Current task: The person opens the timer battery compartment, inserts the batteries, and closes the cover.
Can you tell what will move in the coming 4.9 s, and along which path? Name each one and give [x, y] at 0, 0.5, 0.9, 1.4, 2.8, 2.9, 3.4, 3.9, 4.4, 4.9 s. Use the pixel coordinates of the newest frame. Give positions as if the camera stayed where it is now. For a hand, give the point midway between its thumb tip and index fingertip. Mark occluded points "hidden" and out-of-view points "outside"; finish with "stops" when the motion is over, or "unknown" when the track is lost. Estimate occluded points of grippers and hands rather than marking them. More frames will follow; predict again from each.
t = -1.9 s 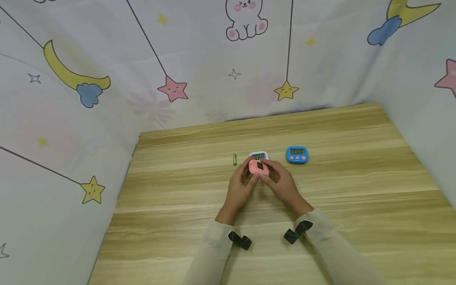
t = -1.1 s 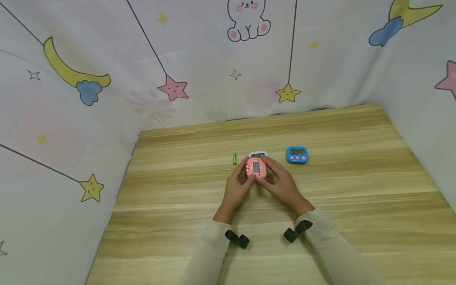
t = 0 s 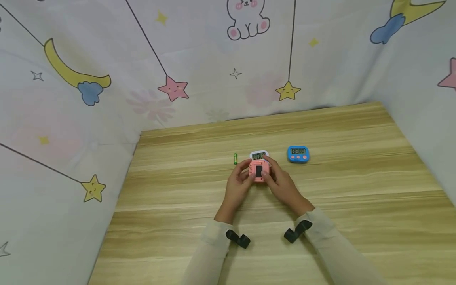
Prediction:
pink digital timer: [259, 171] [262, 173] [263, 174] [263, 175] [260, 172] [260, 173] [254, 171] [246, 170] [244, 169] [230, 168]
pink battery cover: [266, 169] [269, 171] [270, 172] [270, 173] [270, 171] [271, 171] [267, 174] [263, 183] stops
left hand: [249, 167] [253, 169] [254, 170] [254, 171] [251, 168] [251, 168] [244, 166] [237, 164] [234, 163] [220, 162]
right hand: [258, 164] [260, 164] [261, 165] [261, 165] [263, 164] [263, 165] [261, 166] [256, 174] stops

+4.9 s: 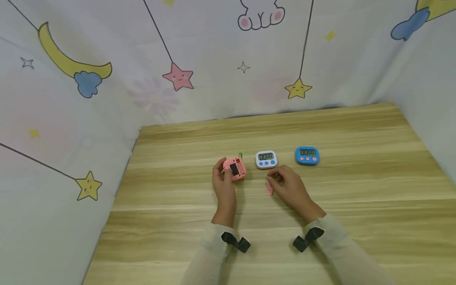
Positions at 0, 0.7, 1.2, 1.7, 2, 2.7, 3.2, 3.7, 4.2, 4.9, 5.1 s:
green battery: [240, 156] [240, 156] [240, 156] [239, 155] [240, 155] [239, 155] [239, 151] [246, 148] [253, 159] [246, 165] [246, 166]
right hand: [264, 176] [244, 161] [236, 153] [234, 156] [235, 157] [233, 155] [235, 151] [240, 149] [248, 158] [243, 165] [241, 167]

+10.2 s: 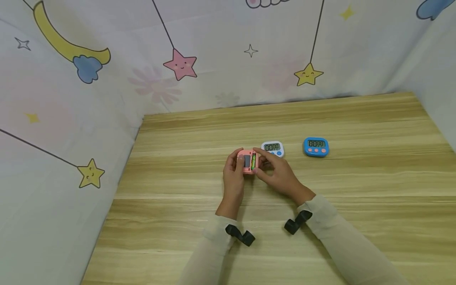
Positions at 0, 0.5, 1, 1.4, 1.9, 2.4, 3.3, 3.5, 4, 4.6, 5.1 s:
right hand: [249, 159] [248, 160] [249, 160] [250, 161] [253, 159] [251, 160] [271, 173] [272, 175] [271, 177] stops

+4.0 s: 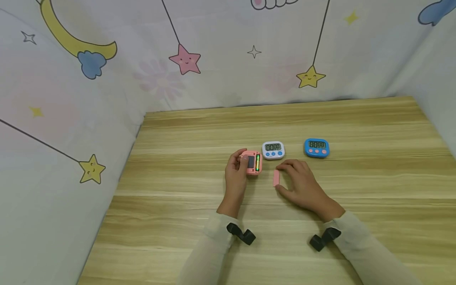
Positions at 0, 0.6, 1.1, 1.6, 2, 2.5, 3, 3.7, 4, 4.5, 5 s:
pink digital timer: [251, 162] [252, 163] [253, 163] [254, 164] [258, 166] [264, 168] [267, 170] [268, 170] stops
green battery: [257, 162] [259, 163] [259, 163] [261, 164] [264, 167] [270, 169] [274, 170] hidden hidden hidden hidden
pink battery cover: [276, 178] [277, 180] [276, 179] [276, 175] [279, 170] stops
left hand: [242, 152] [243, 152] [244, 153] [247, 153] [251, 155] [256, 157] [258, 159] [260, 160] stops
right hand: [272, 176] [273, 179] [270, 178] [272, 171] stops

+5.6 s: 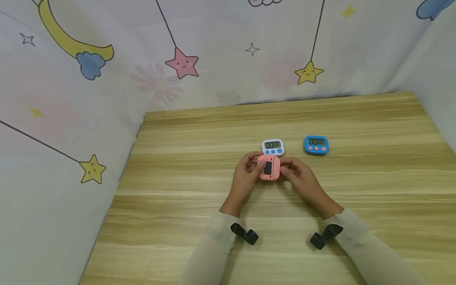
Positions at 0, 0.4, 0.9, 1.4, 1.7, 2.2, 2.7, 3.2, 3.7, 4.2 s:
pink digital timer: [269, 168] [270, 167] [270, 167] [269, 168] [269, 168] [267, 164] [267, 163] [270, 161] [273, 157] [273, 156]

